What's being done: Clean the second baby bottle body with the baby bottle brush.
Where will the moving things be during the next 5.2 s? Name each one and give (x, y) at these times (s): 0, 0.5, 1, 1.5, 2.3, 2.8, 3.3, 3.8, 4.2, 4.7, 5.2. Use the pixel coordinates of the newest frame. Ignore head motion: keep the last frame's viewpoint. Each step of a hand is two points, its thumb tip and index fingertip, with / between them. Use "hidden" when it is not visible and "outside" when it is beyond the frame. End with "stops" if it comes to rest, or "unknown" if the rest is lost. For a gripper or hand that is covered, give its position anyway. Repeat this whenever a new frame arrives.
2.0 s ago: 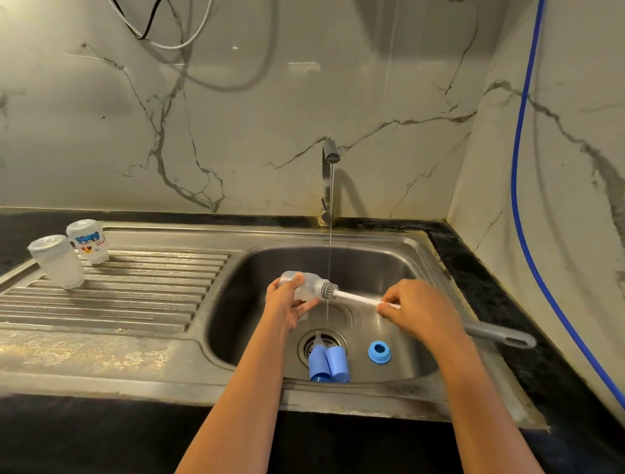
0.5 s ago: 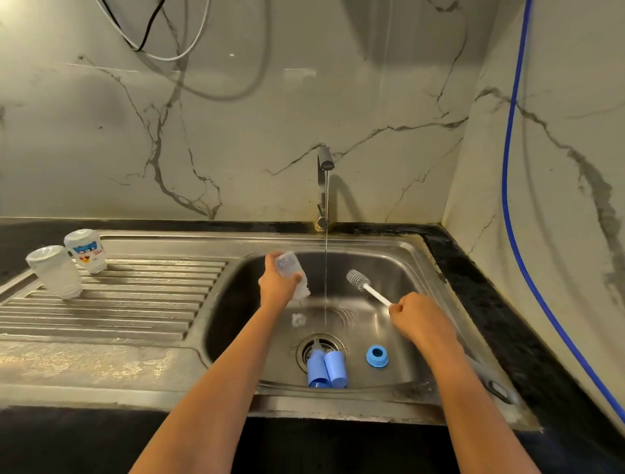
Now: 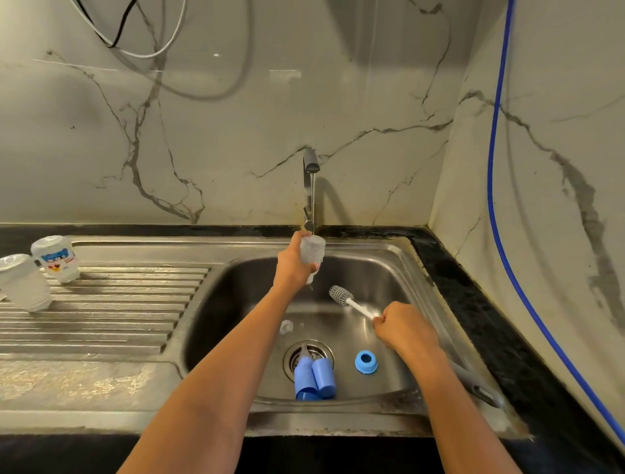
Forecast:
clear baby bottle body: (312, 254) (310, 253) (311, 246) (311, 229) (311, 245) (310, 249) (311, 236) (304, 232) (316, 231) (308, 219) (312, 215)
left hand: (318, 264)/(308, 234) (302, 246)/(312, 255) (305, 241)/(321, 251) (304, 234)/(312, 244) (309, 245)/(316, 250) (312, 244)/(292, 246) (315, 243)/(306, 216) (300, 230)/(310, 238) (311, 229)/(318, 240) (303, 215)/(311, 227) (303, 216)/(312, 229)
right hand: (379, 315)/(386, 325) (375, 318)/(380, 325) (377, 322)/(382, 328) (374, 324)/(380, 331) stops

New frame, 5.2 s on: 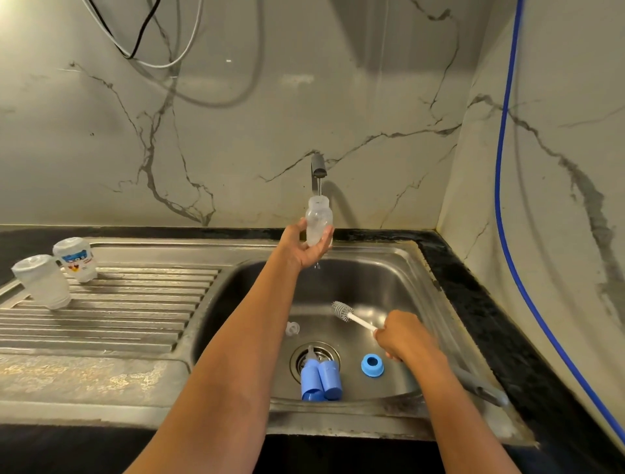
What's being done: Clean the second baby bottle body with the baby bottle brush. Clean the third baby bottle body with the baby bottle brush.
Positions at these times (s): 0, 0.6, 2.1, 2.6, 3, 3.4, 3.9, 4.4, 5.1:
clear baby bottle body: (318, 219) (307, 236) (118, 253) (12, 293) (3, 304) outside (2, 311) stops
white and gray bottle brush: (375, 328) (373, 327) (217, 305) (148, 318) (138, 318) (143, 317) (204, 306) (327, 309) (351, 324)
clear baby bottle nipple: (292, 328) (292, 328) (292, 328) (292, 328) (292, 328) (292, 328) (292, 328) (292, 328) (304, 312)
left hand: (310, 220)/(319, 232) (308, 228)/(291, 208) (121, 268)/(103, 237) (17, 306)/outside (10, 317)/outside (17, 314)/outside (118, 287)/(83, 260) (253, 293)/(240, 270) (292, 329)/(294, 314)
right hand: (380, 331)/(383, 337) (381, 330)/(384, 334) (218, 306)/(227, 312) (149, 316)/(160, 324) (137, 315)/(150, 322) (144, 313)/(155, 320) (206, 305)/(214, 314) (330, 310)/(337, 319) (355, 322)/(362, 332)

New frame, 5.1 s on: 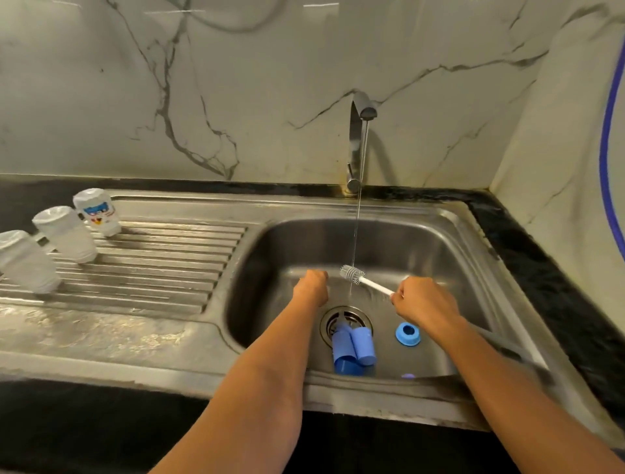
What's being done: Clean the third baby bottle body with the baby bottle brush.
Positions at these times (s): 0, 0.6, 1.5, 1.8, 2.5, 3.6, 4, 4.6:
white and gray bottle brush: (392, 293) (404, 286) (405, 262) (399, 269) (392, 283) (398, 274) (394, 274) (398, 278)
clear baby bottle nipple: (335, 278) (347, 263) (355, 251) (340, 267) (337, 260) (341, 243) (337, 240) (334, 240)
left hand: (323, 293)/(324, 278) (342, 266)/(346, 262) (327, 257)/(332, 252) (340, 262)/(318, 263) (340, 259)/(326, 249) (334, 246)/(330, 236) (335, 237)/(326, 235) (330, 240)/(325, 231)
right hand: (397, 291)/(404, 303) (415, 284)/(415, 291) (413, 263)/(415, 262) (405, 267)/(407, 271) (400, 281)/(398, 297) (403, 271)/(403, 287) (395, 270)/(399, 290) (404, 276)/(401, 290)

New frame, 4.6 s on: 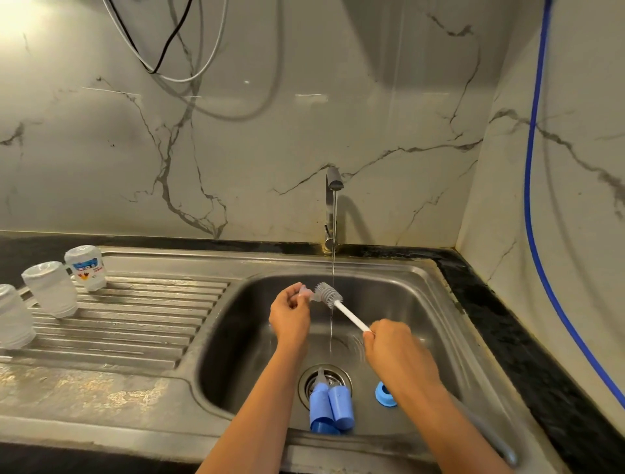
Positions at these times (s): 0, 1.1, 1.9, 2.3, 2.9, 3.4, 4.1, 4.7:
white and gray bottle brush: (366, 329) (384, 324) (365, 330) (364, 335) (378, 336) (373, 327) (364, 328) (376, 350)
right hand: (371, 327)/(369, 341) (388, 323)/(388, 334) (368, 326)/(370, 344) (366, 334)/(373, 355) (382, 332)/(382, 345) (377, 326)/(379, 344) (366, 323)/(368, 341) (383, 345)/(382, 355)

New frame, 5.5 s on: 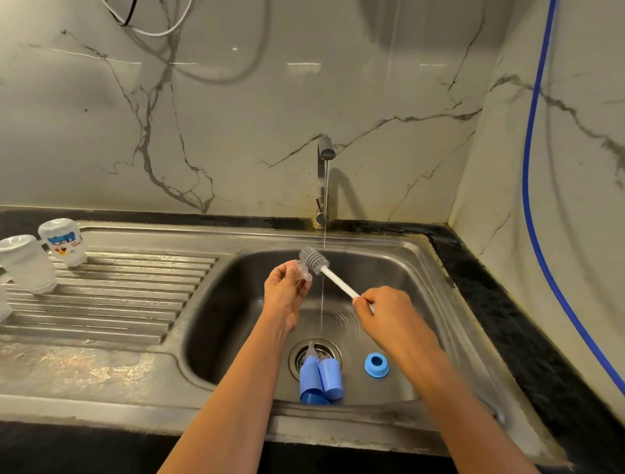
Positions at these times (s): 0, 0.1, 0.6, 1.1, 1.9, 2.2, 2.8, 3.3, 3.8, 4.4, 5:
white and gray bottle brush: (357, 298) (351, 301) (353, 302) (350, 298) (351, 300) (346, 302) (353, 305) (353, 310) (365, 302) (383, 310) (386, 303)
clear baby bottle nipple: (304, 271) (301, 273) (298, 271) (295, 268) (300, 270) (294, 270) (298, 266) (290, 268) (298, 271) (301, 278) (321, 236)
left hand: (300, 266)/(302, 263) (298, 268)/(302, 265) (297, 265)/(301, 263) (297, 267)/(301, 263) (300, 265)/(299, 262) (300, 267)/(296, 262) (299, 267)/(295, 260) (292, 267)/(286, 259) (300, 274)/(294, 269) (308, 280)/(304, 274) (322, 239)/(324, 240)
right hand: (359, 296)/(361, 315) (354, 299)/(357, 320) (357, 300)/(361, 322) (352, 296)/(357, 318) (354, 298)/(357, 318) (349, 298)/(348, 317) (357, 302)/(359, 320) (360, 312)/(364, 330) (368, 300)/(369, 316) (394, 314)/(391, 311) (390, 302)/(393, 306)

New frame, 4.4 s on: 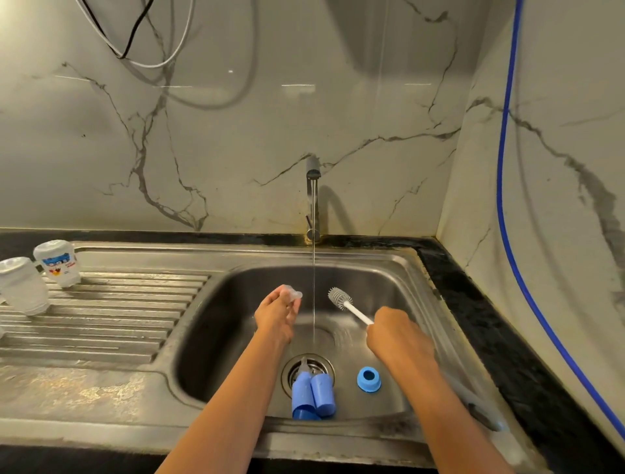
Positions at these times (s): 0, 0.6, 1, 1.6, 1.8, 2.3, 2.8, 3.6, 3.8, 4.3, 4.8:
white and gray bottle brush: (370, 324) (373, 316) (376, 306) (350, 325) (342, 338) (331, 328) (328, 330) (323, 336) (324, 349) (326, 339) (327, 329)
clear baby bottle nipple: (291, 293) (311, 251) (312, 268) (292, 300) (288, 307) (286, 278) (295, 283) (296, 293) (301, 308) (298, 261) (308, 295)
left hand: (298, 296)/(294, 289) (311, 254)/(314, 255) (311, 268)/(315, 268) (288, 288)/(300, 293) (286, 294)/(296, 293) (286, 272)/(298, 264) (295, 274)/(301, 273) (293, 283)/(304, 284) (291, 298)/(306, 303) (297, 255)/(314, 253) (308, 286)/(319, 291)
right hand: (381, 327)/(379, 324) (376, 316)/(380, 320) (379, 302)/(380, 313) (351, 320)/(354, 333) (346, 331)/(350, 345) (329, 328)/(328, 346) (332, 335)/(330, 352) (326, 342)/(324, 363) (329, 346)/(326, 367) unknown

